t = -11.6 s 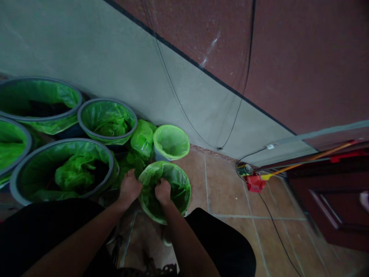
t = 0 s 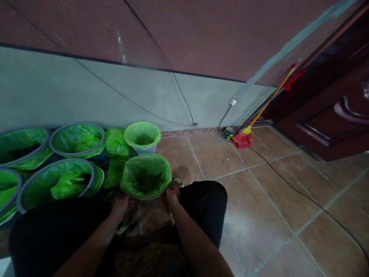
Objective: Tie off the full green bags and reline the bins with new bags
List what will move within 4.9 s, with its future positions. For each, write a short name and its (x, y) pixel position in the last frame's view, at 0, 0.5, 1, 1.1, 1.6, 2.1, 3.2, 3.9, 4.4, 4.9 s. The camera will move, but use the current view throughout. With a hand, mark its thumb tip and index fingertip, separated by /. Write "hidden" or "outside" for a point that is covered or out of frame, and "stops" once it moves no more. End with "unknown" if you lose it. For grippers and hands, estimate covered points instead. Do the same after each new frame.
left hand: (129, 195)/(129, 197) (138, 191)/(137, 191) (143, 187)/(143, 182) (151, 193)/(154, 190) (145, 198)/(149, 200) (133, 192)/(142, 185) (123, 195)/(133, 191) (129, 202)/(137, 201) (149, 200)/(155, 195) (138, 199)/(143, 198)

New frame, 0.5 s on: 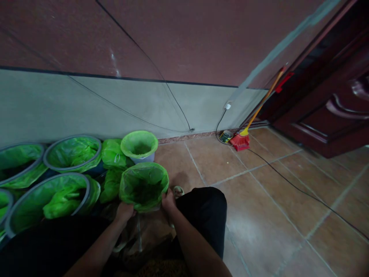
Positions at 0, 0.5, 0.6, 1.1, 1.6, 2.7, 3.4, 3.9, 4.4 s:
left hand: (136, 203)/(135, 204) (141, 199)/(141, 194) (150, 205)/(153, 201) (144, 211)/(148, 213) (130, 206)/(141, 197) (120, 209)/(131, 204) (127, 217)/(136, 214) (148, 213)/(154, 207) (136, 213)/(142, 211)
right hand: (163, 193)/(162, 191) (170, 192)/(165, 189) (166, 195)/(161, 194) (160, 202)/(156, 204) (160, 203)/(154, 195) (161, 207)/(153, 199) (154, 213)/(149, 212) (164, 201)/(160, 200) (159, 205)/(154, 201)

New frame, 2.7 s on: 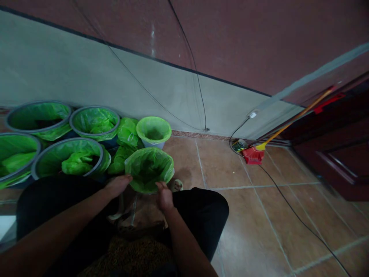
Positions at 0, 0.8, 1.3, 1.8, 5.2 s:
small dark bin: (149, 172) (149, 172) (148, 171) (147, 169) (156, 165)
green bin liner: (149, 170) (149, 170) (148, 169) (147, 168) (155, 164)
left hand: (125, 184)/(134, 182) (129, 192)/(137, 192) (149, 195)/(155, 191) (138, 191)/(143, 191) (149, 188)/(149, 185)
right hand: (160, 193)/(155, 184) (154, 196)/(149, 194) (165, 189)/(161, 186) (160, 191)/(155, 186) (161, 183)/(158, 183)

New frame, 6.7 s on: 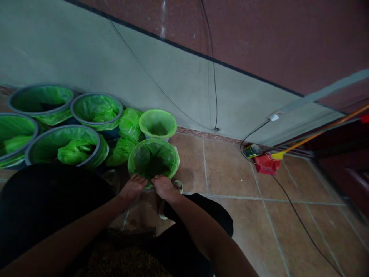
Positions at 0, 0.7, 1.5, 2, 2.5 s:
left hand: (143, 188)/(148, 187) (134, 181)/(145, 174) (132, 183)/(138, 184) (143, 193)/(149, 186) (139, 193)/(142, 194)

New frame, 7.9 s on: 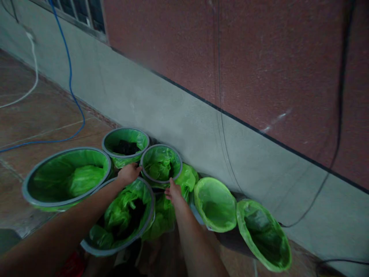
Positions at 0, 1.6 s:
grey-rimmed bin with green bag: (161, 165) outside
left hand: (141, 168)/(140, 171) outside
right hand: (171, 179)/(168, 185) outside

